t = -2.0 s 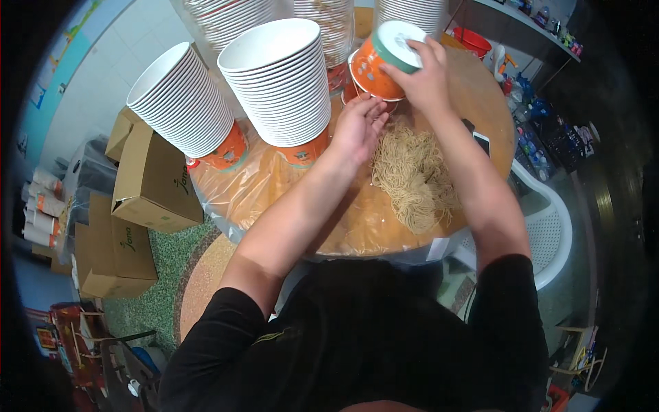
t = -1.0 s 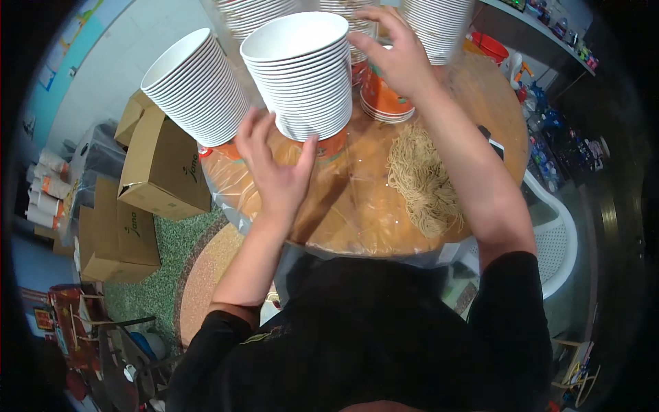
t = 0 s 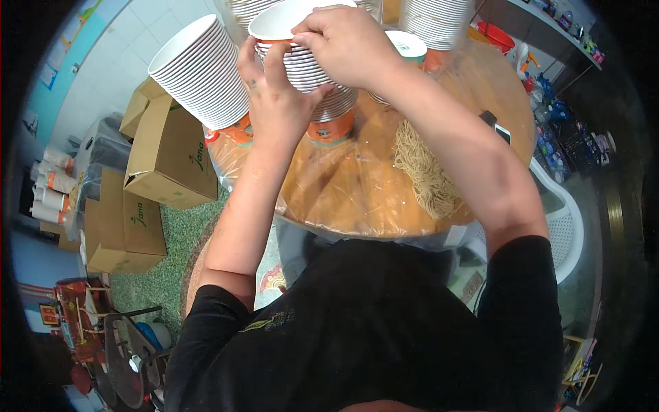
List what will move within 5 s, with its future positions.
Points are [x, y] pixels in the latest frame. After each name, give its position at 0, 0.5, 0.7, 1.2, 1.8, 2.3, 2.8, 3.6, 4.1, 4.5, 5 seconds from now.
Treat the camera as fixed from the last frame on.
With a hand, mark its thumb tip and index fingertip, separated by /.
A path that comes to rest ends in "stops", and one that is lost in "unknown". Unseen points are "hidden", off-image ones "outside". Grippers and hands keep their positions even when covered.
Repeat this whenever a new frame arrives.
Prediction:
orange paper bucket with white interior: [299, 23] [347, 65] [376, 96] [350, 166] stops
piece of tan twine: hidden hidden hidden hidden hidden [442, 202] [429, 231] [434, 207] [423, 206] [399, 208] [371, 224]
left hand: [327, 85]/[288, 37] [309, 117]/[257, 88] [309, 193]/[268, 175] [356, 212]/[358, 200] [351, 217]/[356, 209] [396, 241]/[399, 224] [402, 248]/[406, 230] [403, 245]/[402, 237] [400, 232]/[405, 230] [371, 226]/[369, 224] [374, 231]/[373, 238]

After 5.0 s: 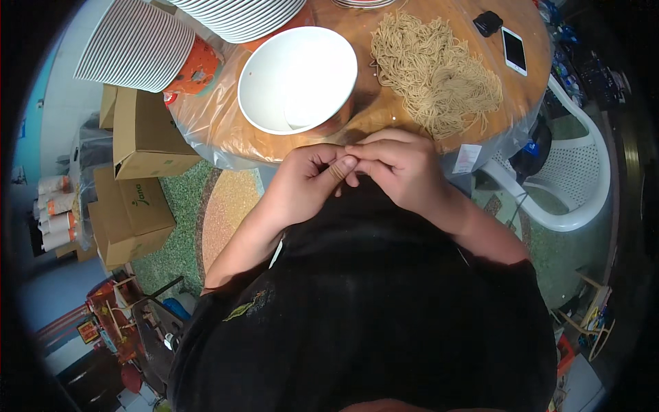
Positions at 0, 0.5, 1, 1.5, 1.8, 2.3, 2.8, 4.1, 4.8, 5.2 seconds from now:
orange paper bucket with white interior: [299, 81] [299, 81] [299, 81] [292, 71] [292, 72] [294, 71] [293, 71] [292, 69] [296, 68] [306, 70]
piece of tan twine: [350, 152] [374, 150] [381, 153] [360, 100] [346, 105] [342, 102] [342, 101] [342, 102] [332, 105] [334, 109]
left hand: [356, 161]/[358, 170] [356, 163]/[352, 145] [353, 155]/[348, 151] [327, 111]/[336, 68] [321, 110]/[334, 79] [324, 96]/[331, 84] [324, 96]/[330, 89] [327, 91]/[314, 95] [325, 103]/[317, 92] [320, 95]/[315, 83]
right hand: [360, 163]/[358, 150] [369, 151]/[374, 150] [369, 153]/[375, 151] [359, 104]/[365, 101] [346, 109]/[352, 106] [343, 108]/[350, 105] [343, 108]/[350, 106] [338, 106]/[343, 104] [332, 113]/[334, 109] [337, 117]/[338, 113]

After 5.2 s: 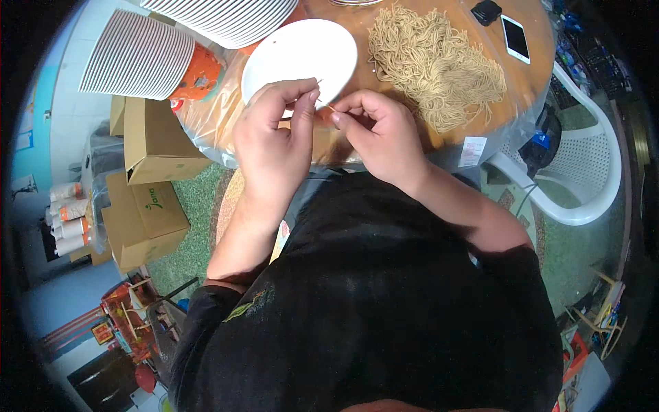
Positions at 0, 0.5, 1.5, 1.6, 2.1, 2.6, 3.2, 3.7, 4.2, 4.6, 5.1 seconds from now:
orange paper bucket with white interior: [301, 70] [309, 69] [314, 66] [319, 66] [320, 64] [317, 65] [317, 66] [316, 71] [314, 71] [309, 70] [305, 72]
piece of tan twine: [332, 107] [354, 107] [323, 54] [328, 76] [342, 68] [343, 76] [339, 83] [343, 93] [344, 92] [334, 103] [332, 95]
left hand: [315, 94]/[309, 83] [314, 96]/[310, 84] [333, 96]/[330, 94] [332, 93]/[329, 93] [332, 94]/[326, 94] [329, 95]/[324, 93] [326, 102]/[322, 99] [333, 110]/[324, 87] [328, 111]/[331, 103] [325, 109]/[324, 103] [322, 130]/[323, 125]
right hand: [335, 115]/[337, 111] [398, 99]/[405, 95] [331, 67]/[326, 48] [344, 58]/[345, 39] [336, 110]/[341, 96] [339, 105]/[346, 98] [333, 113]/[338, 103] [344, 100]/[343, 105] [346, 103]/[341, 99] [347, 94]/[347, 94] [347, 70]/[349, 71]

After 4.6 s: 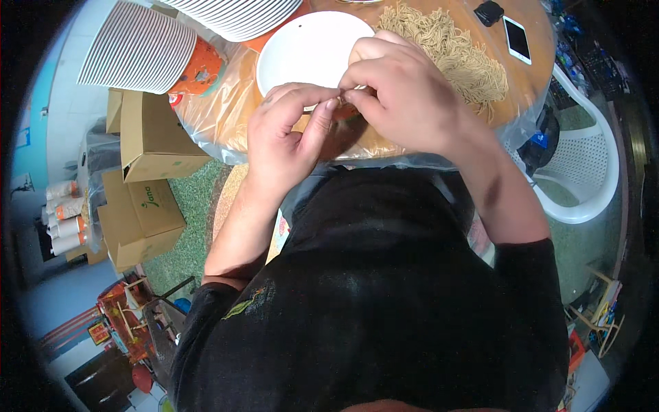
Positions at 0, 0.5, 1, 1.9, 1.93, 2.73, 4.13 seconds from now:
piece of tan twine: [342, 97] [340, 89] [341, 82] [351, 72] [351, 71] [340, 84] [335, 88]
left hand: [332, 103]/[332, 97] [329, 124]/[331, 119] [339, 106]/[338, 91] [334, 82]/[329, 77] [332, 80]/[329, 75] [335, 87]/[336, 68] [329, 81]/[328, 71]
right hand: [355, 89]/[355, 89] [356, 65]/[358, 65] [353, 74]/[349, 73] [344, 113]/[348, 106] [345, 110]/[348, 104] [350, 92]/[352, 90] [346, 90]/[344, 83]

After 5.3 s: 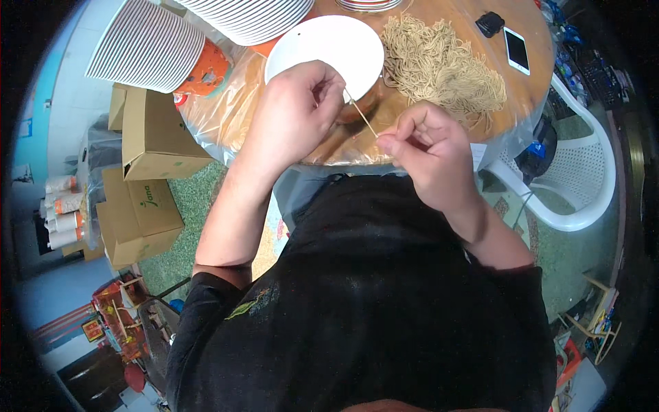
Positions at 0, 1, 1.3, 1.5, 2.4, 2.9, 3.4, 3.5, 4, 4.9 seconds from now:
orange paper bucket with white interior: [325, 65] [327, 83] [318, 80] [319, 78] [296, 87] [295, 87] [289, 85] stops
piece of tan twine: [364, 116] [356, 100] [340, 96] [347, 97] [314, 101] [315, 109] [343, 94] [347, 78] [337, 78] [340, 81]
left hand: [339, 89]/[335, 89] [283, 122]/[279, 117] [277, 110]/[267, 87] [323, 134]/[302, 99] [304, 144]/[302, 122] [312, 134]/[308, 123] [305, 133]/[297, 114] [311, 146]/[290, 116] [354, 142]/[346, 123] [333, 157]/[342, 140]
right hand: [383, 142]/[397, 140] [438, 93]/[433, 84] [414, 99]/[419, 80] [388, 122]/[386, 107] [361, 144]/[372, 125] [338, 139]/[347, 135] [356, 102]/[349, 114] [364, 84]/[353, 99] [380, 81]/[360, 96] [349, 156]/[344, 143]

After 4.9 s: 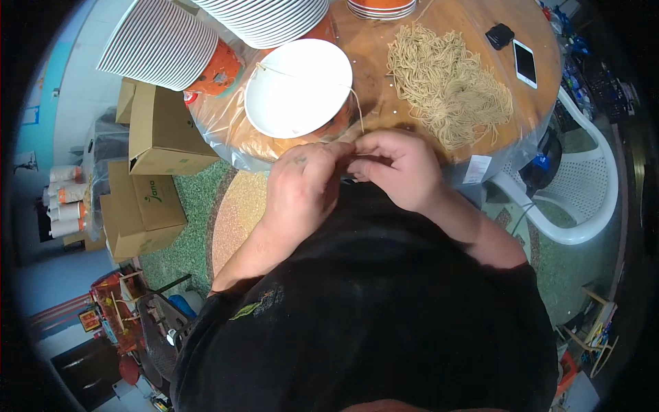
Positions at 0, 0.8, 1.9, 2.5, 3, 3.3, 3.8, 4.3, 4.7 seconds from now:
orange paper bucket with white interior: [300, 90] [300, 90] [299, 85] [301, 84] [300, 82] [298, 86] [304, 83] [314, 82] [322, 77]
piece of tan twine: [349, 90] [350, 90] [359, 81] [363, 79] [332, 94] [333, 103] [338, 107] [347, 107] [356, 110]
left hand: [339, 164]/[349, 147] [344, 158]/[346, 151] [328, 110]/[331, 105] [330, 111]/[329, 112] [329, 101]/[327, 99] [332, 104]/[329, 103] [337, 102]/[331, 98] [344, 116]/[348, 102] [347, 113]/[348, 104]
right hand: [355, 163]/[350, 150] [356, 158]/[360, 153] [345, 121]/[351, 117] [340, 119]/[347, 113] [354, 88]/[350, 93] [351, 97]/[350, 98] [345, 110]/[352, 100] [354, 105]/[361, 97] [360, 116]/[363, 102]

